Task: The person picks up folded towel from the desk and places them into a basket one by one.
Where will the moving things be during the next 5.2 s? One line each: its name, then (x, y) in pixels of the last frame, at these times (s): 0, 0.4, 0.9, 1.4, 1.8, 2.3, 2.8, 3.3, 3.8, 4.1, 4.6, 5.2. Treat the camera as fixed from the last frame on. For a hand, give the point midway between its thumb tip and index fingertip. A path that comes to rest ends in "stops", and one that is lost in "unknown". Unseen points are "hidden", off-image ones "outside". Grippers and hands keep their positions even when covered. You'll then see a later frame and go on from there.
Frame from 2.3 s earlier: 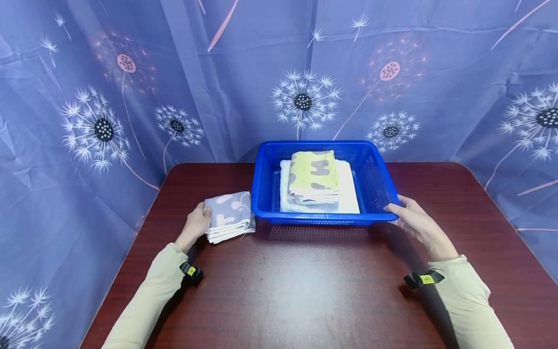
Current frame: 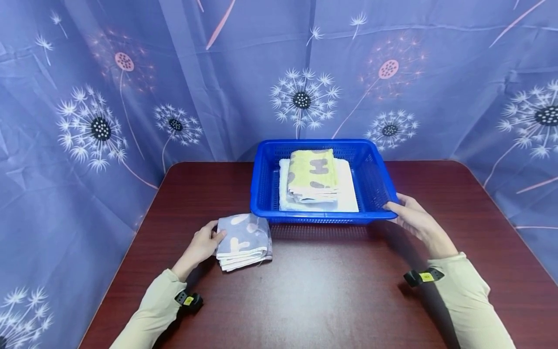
folded gray patterned towel: (243, 240) (244, 244) (245, 248) (257, 255) (267, 255) (272, 256) (283, 256) (291, 257) (298, 257) (301, 258) (309, 257) (317, 259)
left hand: (224, 227) (225, 232) (225, 236) (238, 240) (248, 240) (253, 241) (259, 243) (267, 245) (274, 246) (277, 247) (284, 247) (293, 247)

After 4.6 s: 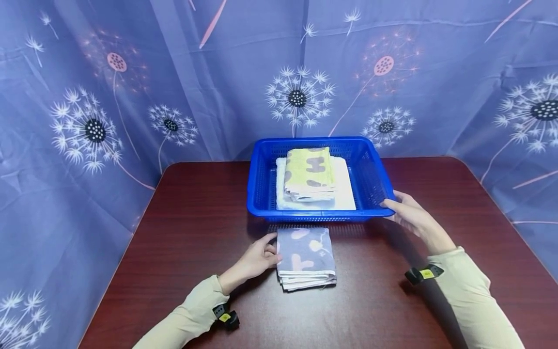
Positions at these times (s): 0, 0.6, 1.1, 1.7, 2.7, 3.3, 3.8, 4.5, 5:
folded gray patterned towel: (306, 256) (314, 257) (317, 257) (317, 257) (318, 256) (317, 256) (317, 254) stops
left hand: (281, 246) (291, 246) (291, 246) (286, 243) (293, 249) (296, 249) (296, 246) (293, 239) (293, 239)
right hand: (383, 196) (383, 197) (386, 193) (382, 229) (345, 247) (337, 247) (337, 241) (342, 230) (339, 231)

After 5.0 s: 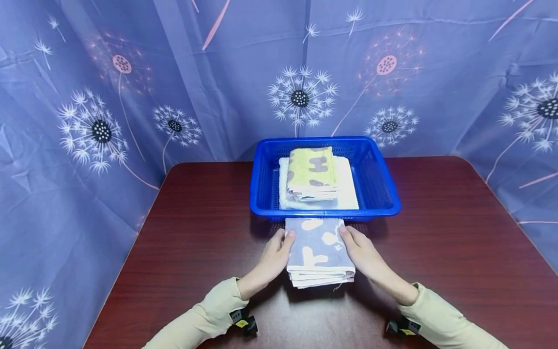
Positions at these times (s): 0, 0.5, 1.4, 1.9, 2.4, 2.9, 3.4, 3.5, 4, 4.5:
folded gray patterned towel: (319, 250) (321, 253) (323, 244) (321, 234) (321, 223) (322, 210) (320, 193) (319, 191) (319, 179) (319, 170)
left hand: (296, 239) (298, 238) (299, 228) (298, 221) (298, 211) (300, 199) (298, 188) (297, 186) (297, 178) (297, 172)
right hand: (342, 231) (343, 233) (347, 224) (347, 216) (346, 206) (349, 194) (347, 185) (347, 182) (347, 173) (345, 167)

